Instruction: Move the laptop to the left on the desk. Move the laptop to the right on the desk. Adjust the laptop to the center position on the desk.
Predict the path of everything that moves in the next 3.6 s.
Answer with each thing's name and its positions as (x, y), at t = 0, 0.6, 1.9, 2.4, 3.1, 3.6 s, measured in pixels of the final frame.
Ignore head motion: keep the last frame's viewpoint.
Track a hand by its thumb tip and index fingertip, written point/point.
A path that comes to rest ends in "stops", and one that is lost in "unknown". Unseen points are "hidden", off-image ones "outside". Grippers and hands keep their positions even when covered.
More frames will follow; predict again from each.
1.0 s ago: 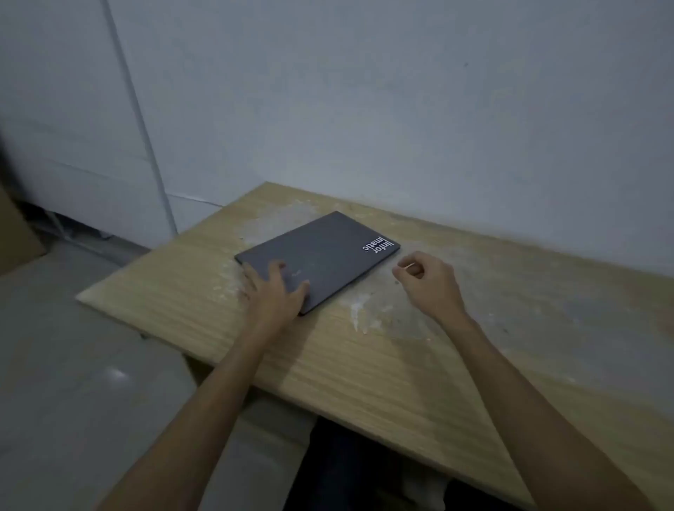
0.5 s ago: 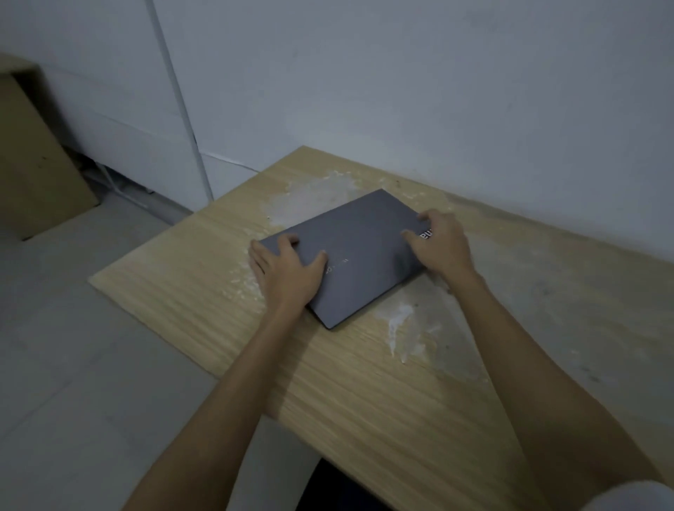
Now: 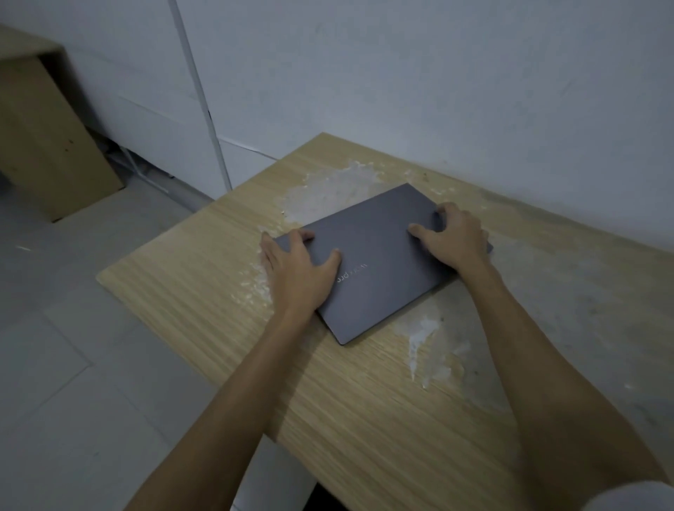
gray laptop with sticker: (375, 257) (421, 275) (567, 315) (581, 330) (586, 296) (584, 293)
left hand: (338, 250)/(312, 236) (360, 252)/(341, 223) (487, 284)/(467, 242) (512, 368)/(491, 290) (503, 309)/(495, 266) (491, 303)/(487, 274)
right hand: (410, 225)/(435, 213) (495, 232)/(507, 252) (652, 339)/outside (617, 377)/(659, 342) (584, 350)/(642, 314) (594, 353)/(642, 312)

